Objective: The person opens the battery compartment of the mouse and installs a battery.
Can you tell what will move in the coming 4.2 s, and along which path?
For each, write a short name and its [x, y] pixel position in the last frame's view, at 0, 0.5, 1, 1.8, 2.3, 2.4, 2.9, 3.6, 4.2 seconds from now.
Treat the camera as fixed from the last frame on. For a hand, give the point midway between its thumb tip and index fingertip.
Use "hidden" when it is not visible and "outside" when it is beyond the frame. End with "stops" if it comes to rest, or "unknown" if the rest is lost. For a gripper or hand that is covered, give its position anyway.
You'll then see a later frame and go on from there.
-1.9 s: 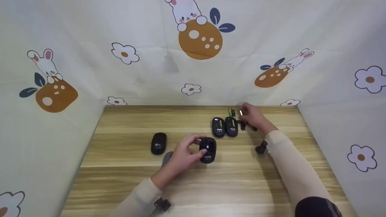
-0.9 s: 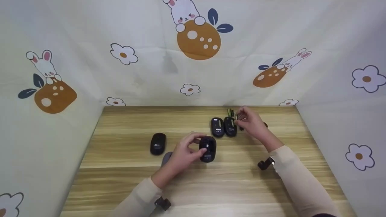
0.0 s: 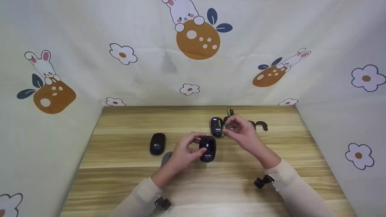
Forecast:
black wireless mouse: [207, 149] [208, 149] [208, 149] [208, 149] [209, 149] [209, 149] [210, 149] [209, 146] [205, 139]
green and black battery: [224, 130] [217, 136] [213, 142] [212, 146] [213, 146] [213, 146] [214, 146] [212, 141] [208, 134]
right hand: [222, 130] [215, 135] [211, 140] [209, 144] [209, 142] [209, 142] [209, 141] [207, 147] [204, 141]

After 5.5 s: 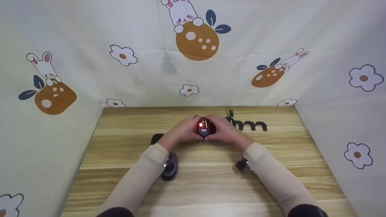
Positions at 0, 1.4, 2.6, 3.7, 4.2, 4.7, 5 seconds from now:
left hand: [201, 131] [200, 133] [187, 138] [166, 163] [165, 168] [167, 168] [169, 168]
right hand: [202, 130] [201, 132] [198, 142] [179, 164] [170, 169] stops

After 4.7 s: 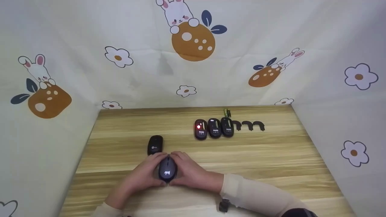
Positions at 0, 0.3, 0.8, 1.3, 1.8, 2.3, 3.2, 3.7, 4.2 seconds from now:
gray wireless mouse: [168, 169] [170, 169] [178, 166] [188, 160] [198, 156] [204, 154] [205, 150] stops
left hand: [165, 170] [168, 170] [174, 167] [184, 161] [195, 157] [201, 155] [202, 151] stops
right hand: [167, 170] [170, 170] [177, 167] [187, 161] [197, 158] [204, 155] [204, 152] [204, 151] [205, 149]

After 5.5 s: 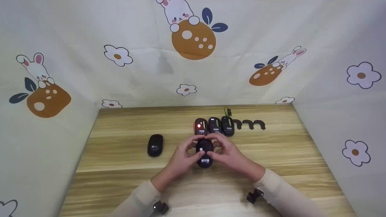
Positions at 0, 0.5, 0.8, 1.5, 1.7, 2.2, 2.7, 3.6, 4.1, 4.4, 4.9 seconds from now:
black battery cover: [205, 144] [205, 144] [206, 143] [215, 135] [221, 133] [236, 129] [249, 123] [270, 120] stops
right hand: [203, 148] [203, 147] [205, 146] [214, 137] [220, 136] [235, 131] [248, 125] [268, 122] stops

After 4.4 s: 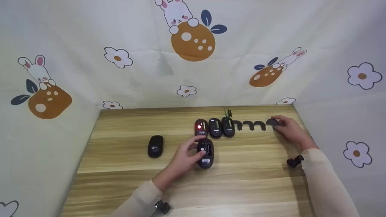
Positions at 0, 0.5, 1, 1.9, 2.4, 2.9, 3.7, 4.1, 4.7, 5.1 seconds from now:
right hand: [270, 124] [270, 125] [269, 126] [254, 118] [237, 114] [229, 112] [229, 114] [231, 113] [230, 111] [228, 115]

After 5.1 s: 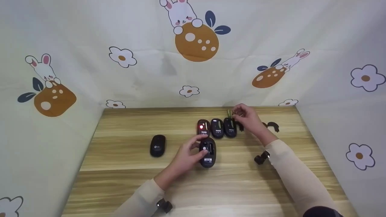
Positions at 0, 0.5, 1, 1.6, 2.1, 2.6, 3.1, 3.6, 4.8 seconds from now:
black and gold battery: [233, 113] [227, 119] [223, 125] [215, 137] [212, 143] [212, 146] stops
right hand: [230, 115] [224, 122] [219, 128] [212, 139] [209, 144] [209, 145] [208, 143] [209, 144] [206, 148]

